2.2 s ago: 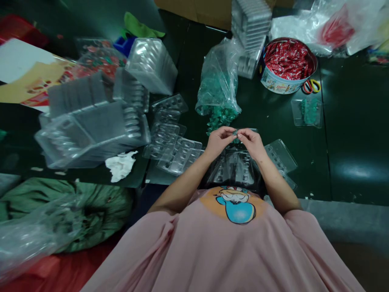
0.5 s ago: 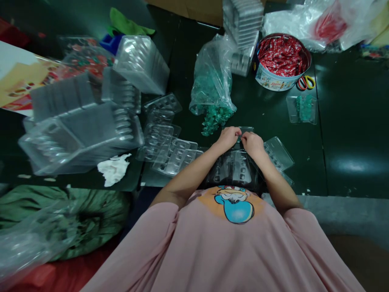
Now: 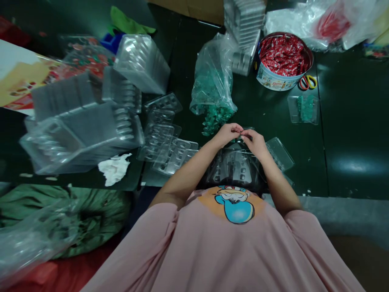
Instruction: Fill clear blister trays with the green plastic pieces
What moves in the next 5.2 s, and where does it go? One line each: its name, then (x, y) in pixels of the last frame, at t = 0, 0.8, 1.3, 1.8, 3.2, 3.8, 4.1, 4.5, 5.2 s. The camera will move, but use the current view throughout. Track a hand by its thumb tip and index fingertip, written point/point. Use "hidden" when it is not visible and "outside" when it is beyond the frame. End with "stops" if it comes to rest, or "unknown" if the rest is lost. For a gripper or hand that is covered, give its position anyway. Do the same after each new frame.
small green plastic piece: (241, 134) (241, 132) (240, 134) (240, 139) (239, 139) (240, 139) (240, 141) (239, 143) (233, 142)
left hand: (239, 136)/(242, 132) (240, 135)/(240, 124) (238, 136)/(238, 130) (234, 137)/(240, 136) (233, 139)/(240, 138) (237, 141)/(241, 139) (238, 144)/(241, 141) (236, 143)/(239, 140) (235, 142)/(236, 144)
right hand: (241, 137)/(240, 135) (241, 132)/(243, 133) (242, 134)/(244, 137) (244, 139)/(243, 139) (242, 138)/(240, 139) (245, 136)/(242, 134) (250, 136)/(247, 132) (244, 142)/(242, 141) (241, 142)/(240, 145)

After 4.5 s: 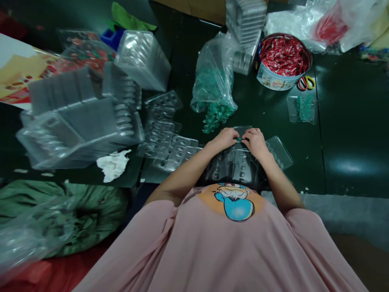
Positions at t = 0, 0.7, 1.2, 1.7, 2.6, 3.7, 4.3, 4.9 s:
small green plastic piece: (239, 140) (233, 139) (227, 138) (227, 138) hidden hidden hidden hidden
small green plastic piece: hidden hidden hidden (206, 129) (235, 129) (241, 128) (243, 129) (243, 134)
left hand: (236, 141)/(238, 138) (235, 140)/(236, 142) (213, 124)/(213, 125) (203, 134)/(208, 131) (235, 132)/(230, 130) (239, 129)/(238, 127) (242, 132)/(241, 125) (237, 134)/(241, 131)
right hand: (243, 140)/(241, 139) (241, 140)/(240, 143) (236, 142)/(234, 139) (233, 142)/(230, 134) (236, 132)/(237, 128) (247, 131)/(249, 133) (244, 131)/(249, 129) (248, 136)/(249, 134)

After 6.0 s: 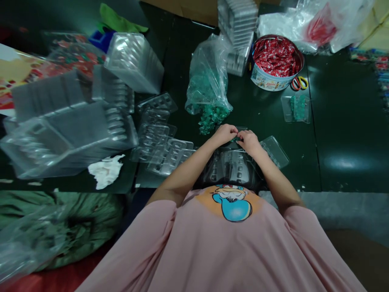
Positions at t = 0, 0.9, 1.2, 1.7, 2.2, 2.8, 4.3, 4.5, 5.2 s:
clear blister tray: (236, 137) (237, 136) (236, 132) (237, 132) (238, 132) (238, 131) (239, 131) (238, 132) (223, 137)
small green plastic piece: (237, 138) (238, 139) (239, 132) (242, 129) (242, 129) (242, 129) (242, 129) hidden hidden
left hand: (235, 135)/(238, 135) (235, 141)/(238, 138) (236, 135)/(238, 131) (238, 129)/(242, 126) (238, 129)/(243, 127) (239, 128)/(241, 130) (237, 127)/(241, 128) (243, 129)/(244, 128) (237, 136)/(238, 131)
right hand: (238, 141)/(237, 138) (241, 142)/(240, 140) (242, 133)/(240, 132) (245, 132)/(243, 131) (246, 130)/(244, 131) (247, 131)/(245, 132) (247, 132)/(244, 131) (249, 131)/(246, 130) (226, 118)/(220, 115)

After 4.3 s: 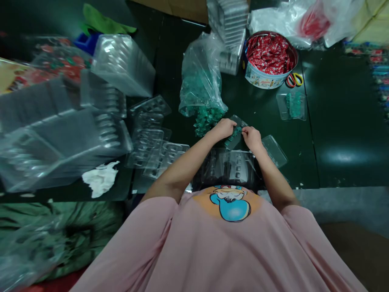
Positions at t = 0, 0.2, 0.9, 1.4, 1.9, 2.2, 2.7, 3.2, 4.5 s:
clear blister tray: (235, 132) (234, 134) (219, 140) (225, 143) (225, 143) (225, 143) (225, 143) (225, 143) (225, 139)
small green plastic piece: hidden hidden (216, 115) (223, 119) (235, 124) (236, 125) (236, 126) (239, 122) (235, 131)
left hand: (233, 128)/(238, 128) (239, 130)/(241, 128) (234, 137)/(235, 132) (222, 125)/(224, 123) (235, 125)/(235, 122) (236, 127)/(236, 123) (237, 129)/(234, 126) (237, 122)/(233, 120) (231, 129)/(236, 129)
right hand: (244, 132)/(241, 131) (246, 132)/(242, 130) (221, 119)/(216, 116) (224, 119)/(221, 113) (236, 123)/(234, 120) (236, 126)/(236, 124) (237, 126)/(239, 128) (244, 119)/(246, 121) (239, 133)/(237, 134)

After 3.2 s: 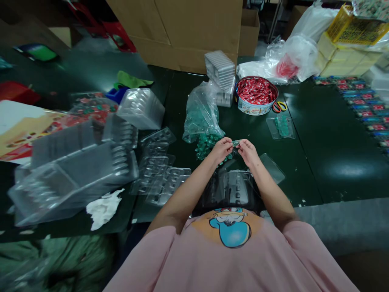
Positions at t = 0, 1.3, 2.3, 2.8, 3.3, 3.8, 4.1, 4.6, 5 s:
small green plastic piece: (236, 144) (234, 152) (234, 153) (234, 154) (235, 153) hidden hidden hidden hidden
left hand: (234, 144)/(231, 143) (230, 151)/(235, 150) (233, 155)/(237, 152) (226, 151)/(232, 149) (230, 151)/(235, 151) (231, 152)/(235, 152) (225, 152)/(230, 151) (225, 154)/(228, 155) (225, 152)/(227, 153)
right hand: (240, 141)/(241, 143) (237, 154)/(236, 155) (242, 160)/(241, 161) (240, 155)/(237, 156) (235, 157)/(236, 157) (238, 156)/(238, 157) (240, 154)/(238, 156) (232, 153)/(230, 154) (231, 154)/(229, 156)

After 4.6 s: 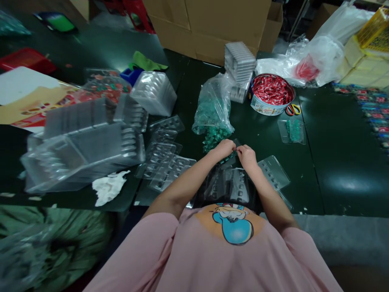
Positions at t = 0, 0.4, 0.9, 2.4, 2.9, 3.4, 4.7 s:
clear blister tray: (229, 154) (229, 154) (231, 154) (228, 152) (239, 148) (285, 128) (276, 126)
right hand: (239, 151)/(236, 151) (238, 151)/(235, 153) (245, 149)/(243, 148) (244, 151)/(238, 143) (259, 146)/(255, 142) (285, 138)/(292, 134) (268, 168)/(267, 167)

